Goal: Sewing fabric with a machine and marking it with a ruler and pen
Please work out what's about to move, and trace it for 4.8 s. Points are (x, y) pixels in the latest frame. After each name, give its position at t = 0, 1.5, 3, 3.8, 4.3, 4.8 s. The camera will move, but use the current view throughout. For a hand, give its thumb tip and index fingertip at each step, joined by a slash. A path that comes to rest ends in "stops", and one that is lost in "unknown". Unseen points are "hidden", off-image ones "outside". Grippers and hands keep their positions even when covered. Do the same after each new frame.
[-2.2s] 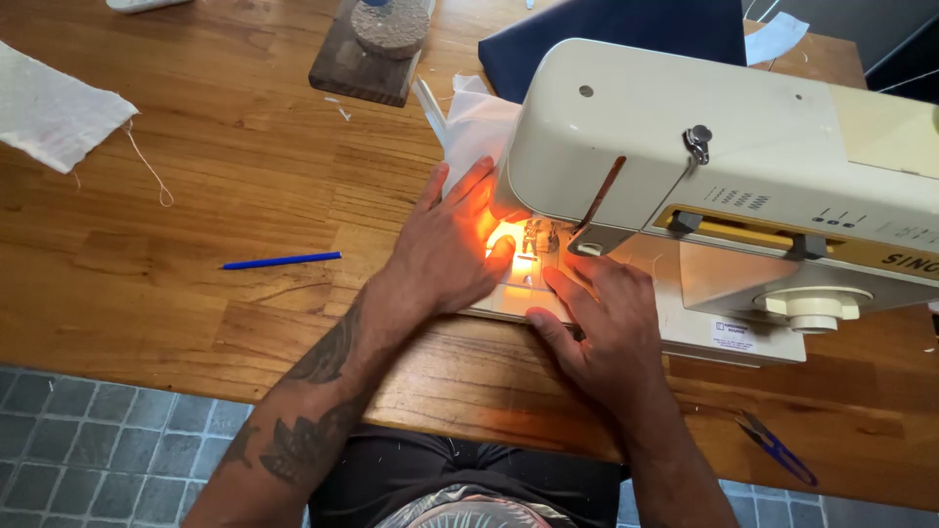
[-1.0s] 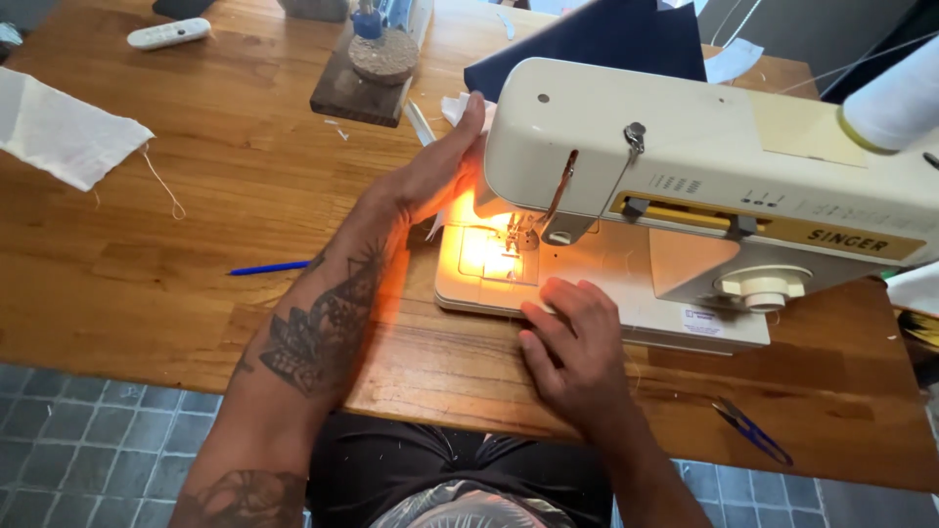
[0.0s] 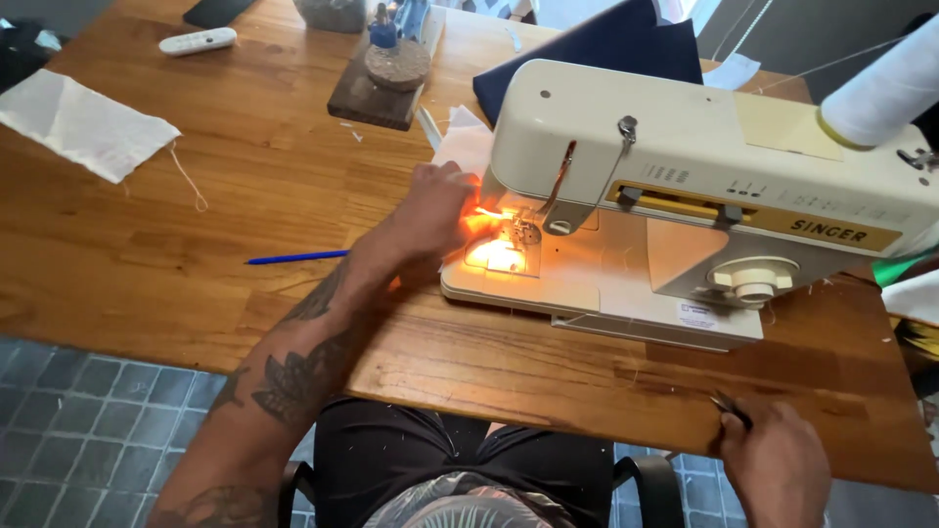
folded white fabric piece: (464, 150) (454, 158) (492, 401) (499, 365) (443, 362) (437, 381)
blue thread snips: (732, 412) (496, 244) (675, 394) (745, 418) (675, 398) (615, 382)
left hand: (501, 233)/(468, 215) (465, 231)/(464, 235) (470, 378)/(455, 370) (367, 297)/(360, 308) (384, 237)/(379, 256) (448, 309)/(450, 317)
right hand: (730, 417)/(734, 415) (496, 253)/(501, 241) (626, 380)/(635, 406) (700, 396)/(710, 424) (606, 467)/(614, 476) (579, 513)/outside

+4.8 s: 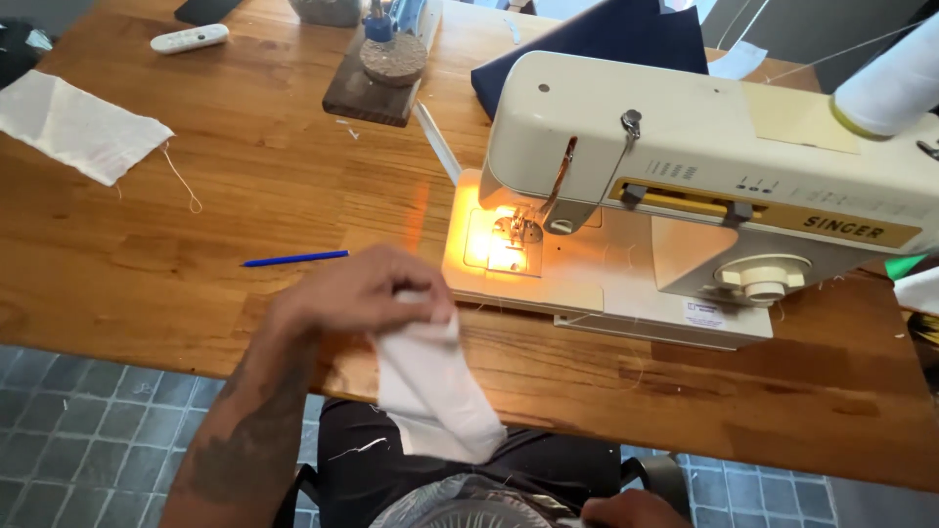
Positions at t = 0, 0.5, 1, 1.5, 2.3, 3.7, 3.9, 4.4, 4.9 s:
folded white fabric piece: (433, 389) (401, 405) (390, 331) (351, 253) stops
blue thread snips: (616, 385) (561, 368) (553, 352) (562, 356) (583, 363) stops
left hand: (442, 314)/(446, 322) (453, 377)/(452, 383) (390, 235)/(392, 240) (430, 197)/(436, 197) (519, 224)/(514, 233) (505, 321)/(497, 332) (503, 328)/(497, 336) (504, 324)/(496, 337) (486, 343)/(481, 354)
right hand: (582, 515)/outside (563, 387)/(566, 350) (563, 371)/(563, 347) (515, 351)/(512, 330) (514, 394)/(507, 379) (515, 224)/(525, 233) (532, 235)/(536, 251) (534, 228)/(550, 262) (489, 290)/(538, 325)

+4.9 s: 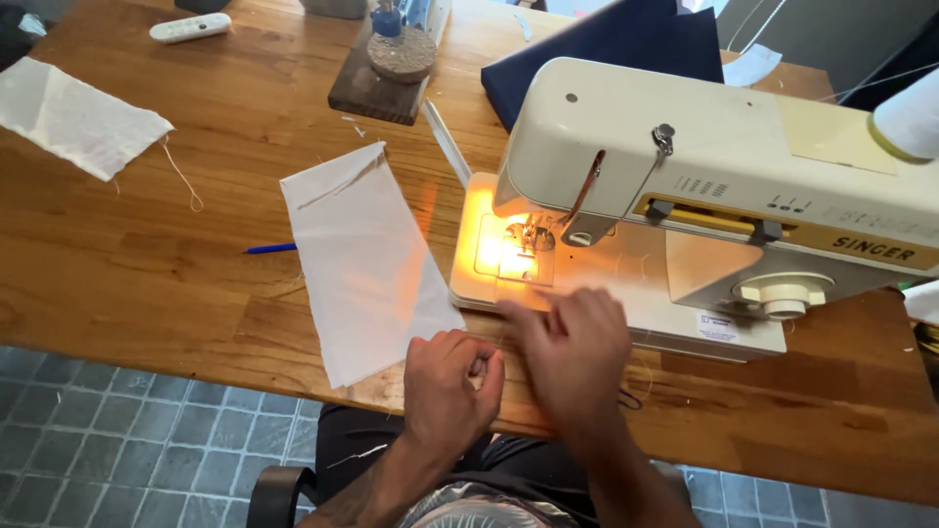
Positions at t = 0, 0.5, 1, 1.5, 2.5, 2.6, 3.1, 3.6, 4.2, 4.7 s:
blue thread snips: (628, 397) (628, 397) (628, 397) (628, 397) hidden hidden hidden hidden (498, 392) (494, 392)
left hand: (498, 354)/(493, 365) (497, 356)/(494, 371) (420, 371)/(431, 360) (472, 358)/(459, 369) (510, 246)/(501, 245) (508, 246)/(501, 243) (363, 259)/(362, 256) (615, 412)/(618, 404) (480, 390)/(473, 409) (478, 406)/(489, 357)
right hand: (504, 300)/(554, 338) (469, 481)/(528, 481) (415, 467)/(435, 424) (480, 367)/(481, 375) (544, 262)/(545, 269) (541, 262)/(543, 268) (556, 289)/(556, 295) (621, 322)/(621, 319) (556, 352)/(556, 352) (548, 378)/(545, 375)

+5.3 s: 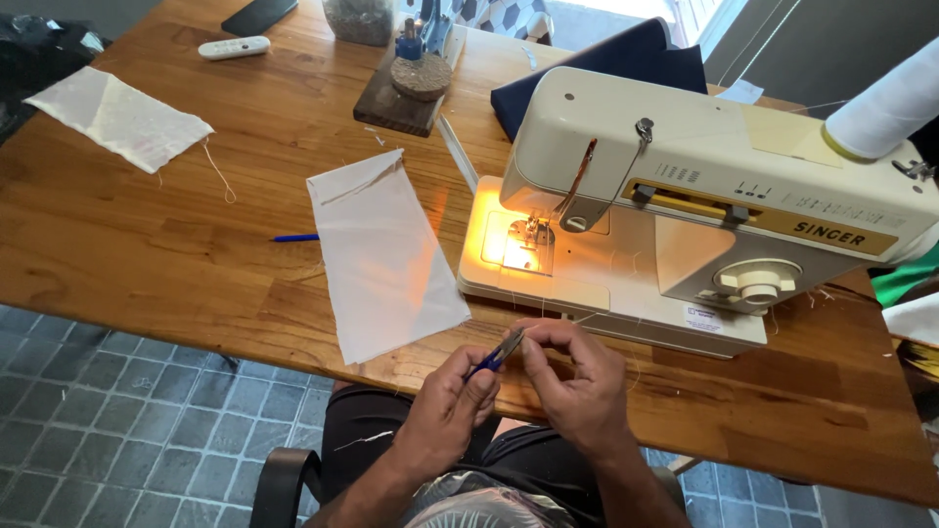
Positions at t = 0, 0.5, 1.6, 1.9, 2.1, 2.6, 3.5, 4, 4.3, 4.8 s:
blue thread snips: (494, 356) (490, 347) (302, 275) (301, 273) (300, 273) (299, 271) (298, 272) (302, 275) (301, 275) (303, 283)
left hand: (491, 373)/(501, 379) (488, 364)/(496, 377) (302, 288)/(284, 268) (307, 283)/(286, 266) (307, 282)/(288, 266) (306, 279)/(286, 265) (307, 279)/(284, 264) (310, 280)/(285, 267) (310, 281)/(285, 267) (481, 239)/(478, 219)
right hand: (525, 342)/(523, 336) (523, 338)/(521, 333) (576, 247)/(588, 270) (551, 252)/(560, 250) (550, 246)/(559, 256) (550, 264)/(549, 255) (553, 257)/(544, 250) (544, 241)/(550, 255) (545, 235)/(556, 258) (515, 223)/(532, 243)

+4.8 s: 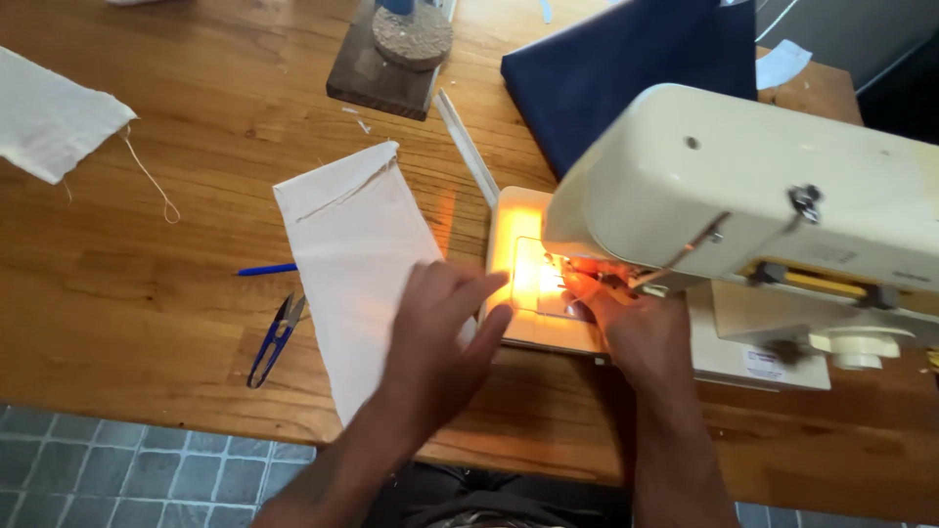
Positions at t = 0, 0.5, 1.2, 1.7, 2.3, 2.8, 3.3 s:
left hand: (513, 304)/(507, 277) (566, 265)/(552, 255) (469, 205)/(465, 195) (569, 262)/(544, 229) (497, 237)/(492, 226) (464, 247)/(464, 252) (481, 236)/(472, 238)
right hand: (547, 265)/(564, 284) (577, 287)/(588, 259) (601, 300)/(588, 268) (613, 303)/(590, 273) (615, 303)/(591, 274) (626, 303)/(602, 286) outside/(684, 524)

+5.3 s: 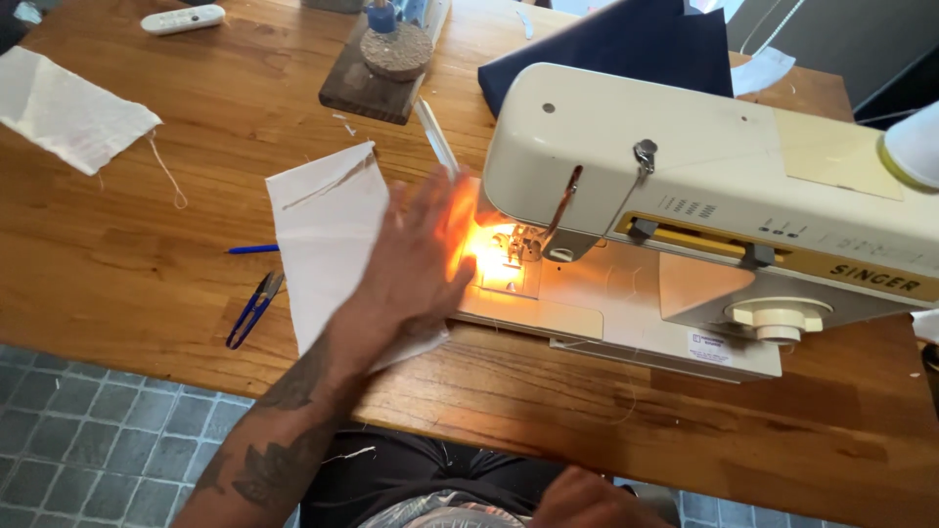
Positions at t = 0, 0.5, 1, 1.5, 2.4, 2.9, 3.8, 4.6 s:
folded white fabric piece: (335, 242) (358, 283) (348, 307) (360, 341) (442, 377) (469, 366) (465, 361) (460, 360)
left hand: (466, 258)/(475, 210) (348, 173)/(342, 175) (317, 168)/(326, 170) (365, 207)/(371, 217) (486, 273)/(484, 267) (499, 316)/(504, 283) (501, 301)/(509, 265) (498, 298)/(507, 264)

